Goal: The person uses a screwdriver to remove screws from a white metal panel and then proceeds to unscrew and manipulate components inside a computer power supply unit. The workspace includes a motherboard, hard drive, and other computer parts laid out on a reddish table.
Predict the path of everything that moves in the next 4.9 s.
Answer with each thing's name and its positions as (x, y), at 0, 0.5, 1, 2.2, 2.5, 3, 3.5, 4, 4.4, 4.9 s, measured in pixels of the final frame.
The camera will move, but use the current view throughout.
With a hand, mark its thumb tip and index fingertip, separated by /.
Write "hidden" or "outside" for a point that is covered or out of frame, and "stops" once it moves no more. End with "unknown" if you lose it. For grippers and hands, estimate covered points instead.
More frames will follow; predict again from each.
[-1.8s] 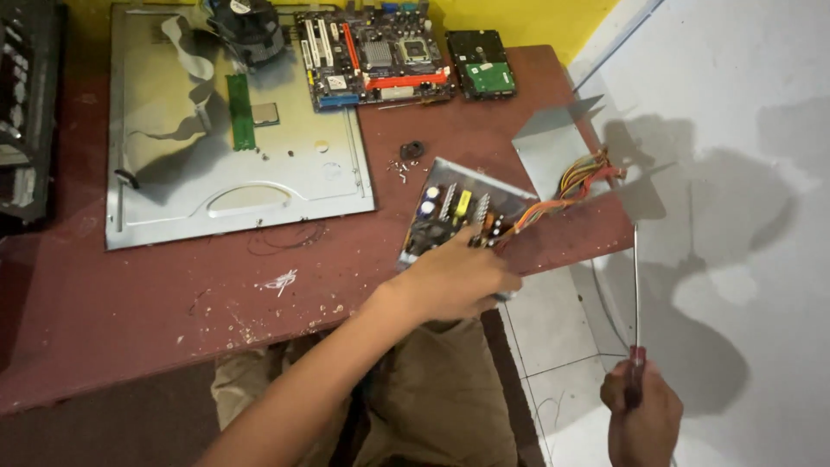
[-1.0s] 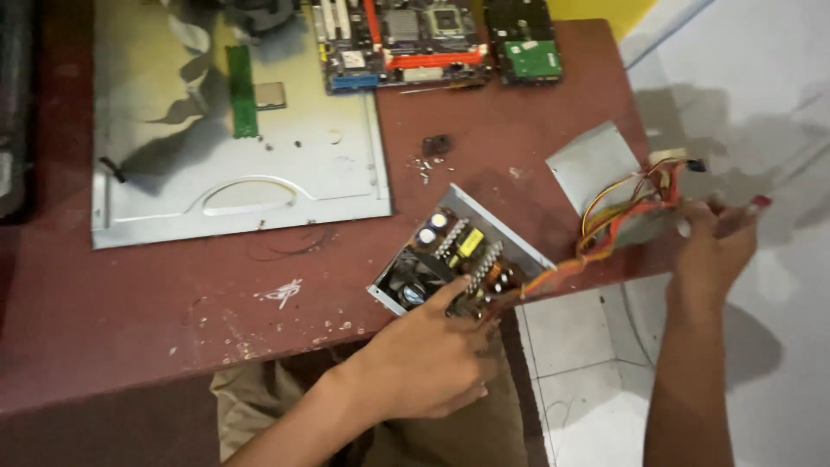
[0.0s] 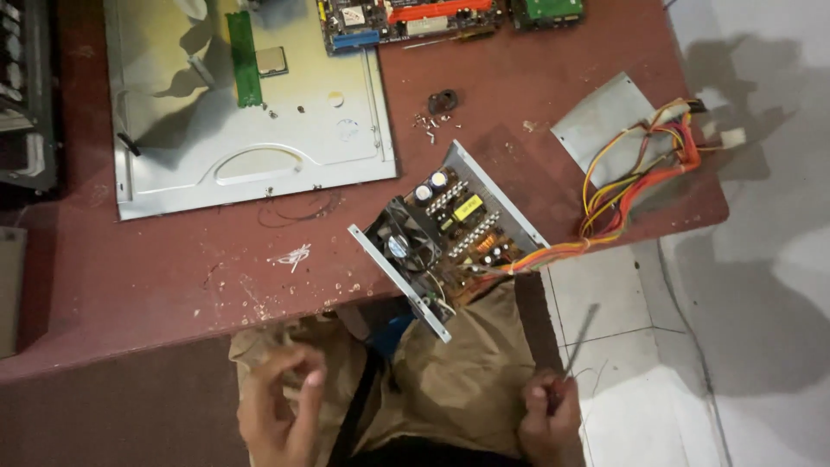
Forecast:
open power supply unit with cables: (447, 240) (452, 242) (531, 208) (521, 160) stops
red-handled screwdriver: (568, 368) (628, 331) (683, 220) (627, 336) (611, 325) (524, 344) (510, 343) (511, 346) (510, 346) (502, 351)
small metal screw: hidden hidden hidden hidden hidden hidden (442, 237) (433, 250) (431, 252) (427, 260)
left hand: (316, 375)/(307, 357) (390, 215)/(421, 193) (480, 180)/(488, 187) (424, 134)/(435, 132) (428, 145)/(432, 147) (436, 215)/(433, 192) (442, 246)/(444, 230) (435, 255)/(442, 245) (433, 259)/(440, 246) (422, 265)/(436, 261)
right hand: (537, 387)/(541, 387) (553, 346)/(561, 351) (618, 234)/(645, 212) (578, 353)/(576, 365) (561, 351)/(559, 364) (514, 384)/(506, 393) (511, 389)/(504, 396) (525, 386)/(517, 390) (522, 385)/(516, 395) (514, 392)/(503, 392)

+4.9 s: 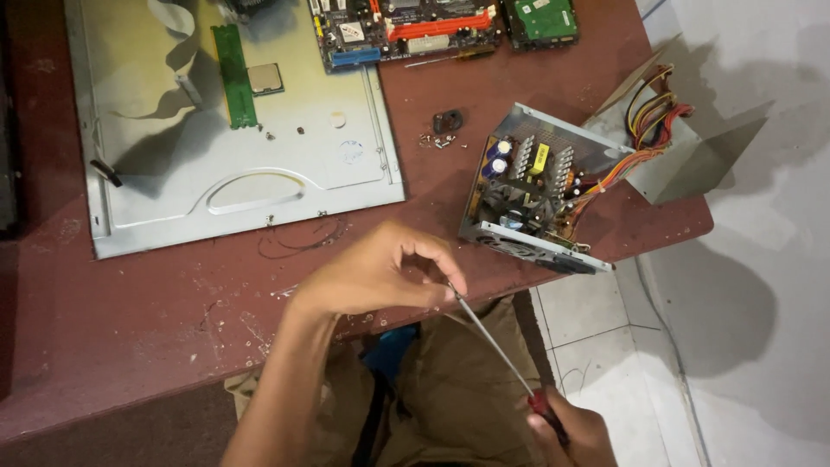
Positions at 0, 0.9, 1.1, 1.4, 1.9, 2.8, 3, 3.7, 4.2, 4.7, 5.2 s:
red-handled screwdriver: (515, 372) (544, 377) (543, 378) (547, 375) (545, 373) (547, 358) (544, 355) (537, 366) (533, 366) (542, 367) (540, 365)
small metal screw: (455, 293) (544, 286) (544, 287) (553, 283) (548, 281) (552, 261) stops
left hand: (450, 298)/(465, 294) (518, 251)/(541, 210) (535, 230)/(539, 232) (530, 240)/(542, 234) (538, 235)/(535, 246) (532, 247)/(536, 250) (531, 244)/(533, 249) (539, 257)/(551, 243) (540, 259)/(554, 239) (538, 258)/(538, 245) (534, 256)/(542, 243)
right hand: (532, 414)/(518, 414) (535, 418)/(522, 428) (533, 418)/(520, 428) (537, 416)/(521, 425) (535, 415)/(519, 421) (536, 398)/(519, 408) (534, 396)/(519, 411) (540, 417)/(518, 417) (526, 412)/(519, 420) (534, 414)/(530, 418) (542, 406)/(532, 420)

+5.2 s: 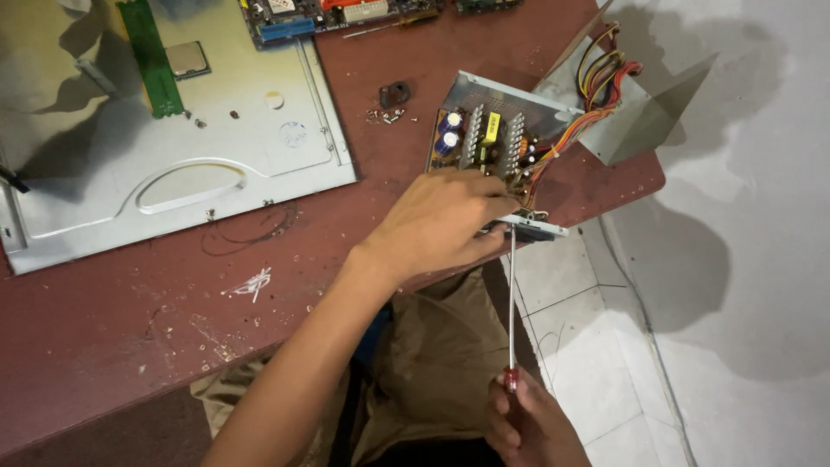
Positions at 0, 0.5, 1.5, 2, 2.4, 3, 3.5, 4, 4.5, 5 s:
open power supply unit with cables: (498, 156) (498, 155) (485, 150) stops
red-handled screwdriver: (512, 336) (520, 335) (550, 313) (562, 312) (566, 314) (562, 312) (564, 311) (560, 313) (563, 313) (575, 312)
small metal screw: (514, 228) (516, 228) (526, 217) (524, 218) (525, 218) (524, 217) (521, 217) (523, 215) hidden hidden
left hand: (495, 229)/(502, 214) (499, 221)/(506, 211) (511, 217)/(522, 203) (509, 220)/(521, 200) (507, 221)/(522, 202) (507, 220)/(520, 201) (506, 222)/(511, 203) (507, 218)/(514, 206) (506, 221)/(513, 209) (507, 217)/(517, 204)
right hand: (517, 376)/(508, 390) (503, 388)/(509, 382) (555, 351)/(540, 346) (562, 350)/(569, 332) (584, 340)/(588, 376) (579, 340)/(553, 366) (577, 348)/(574, 333) (577, 340)/(551, 351) (583, 331)/(559, 367) (590, 356)/(586, 343)

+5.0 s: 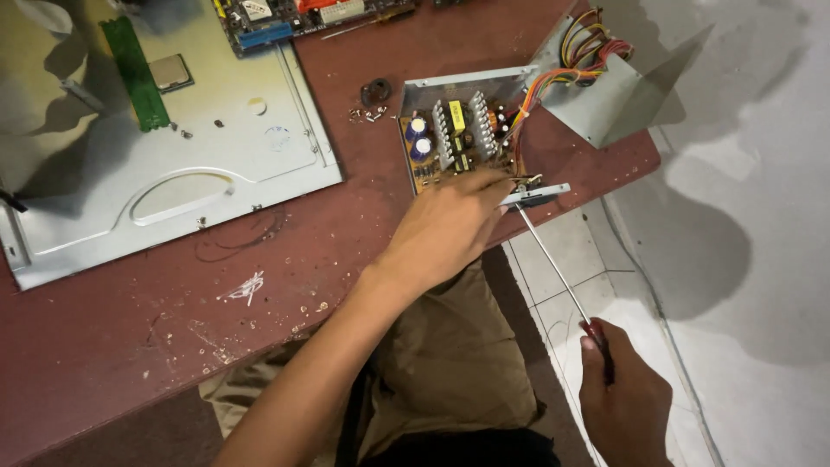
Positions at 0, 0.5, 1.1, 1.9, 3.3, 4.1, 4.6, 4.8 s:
red-handled screwdriver: (575, 298) (558, 302) (555, 300) (561, 303) (594, 163) (600, 188) (636, 267) (636, 273)
left hand: (496, 207)/(506, 193) (493, 212)/(505, 192) (491, 209)/(499, 194) (489, 209)/(492, 204) (436, 237)/(438, 204) (380, 173)/(379, 155) (358, 129)/(362, 129) (360, 108)/(355, 114)
right hand: (591, 343)/(587, 329) (572, 336)/(564, 344) (566, 333)/(582, 371) (576, 335)/(581, 377) (529, 210)/(553, 225) (535, 219)/(556, 237) (584, 289)/(589, 302) (583, 294)/(589, 310)

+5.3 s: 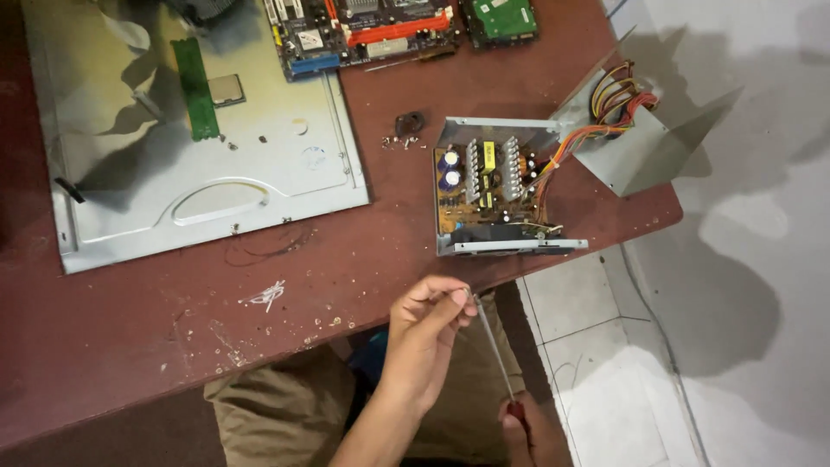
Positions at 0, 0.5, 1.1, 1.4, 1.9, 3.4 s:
red-handled screwdriver: (503, 372) (498, 373) (497, 372) (498, 373) (488, 361) (462, 366)
small metal screw: (469, 289) (463, 292) (462, 286) (465, 290) (467, 256) (463, 253)
left hand: (462, 295)/(465, 290) (457, 292)/(461, 289) (456, 288)/(463, 288) (457, 286)/(463, 285) (466, 268)/(476, 270) (460, 284)/(482, 285)
right hand: (506, 407)/(499, 429) (506, 406)/(500, 421) (506, 405)/(498, 426) (506, 408)/(491, 425) (492, 402)/(471, 416) (484, 438)/(455, 406)

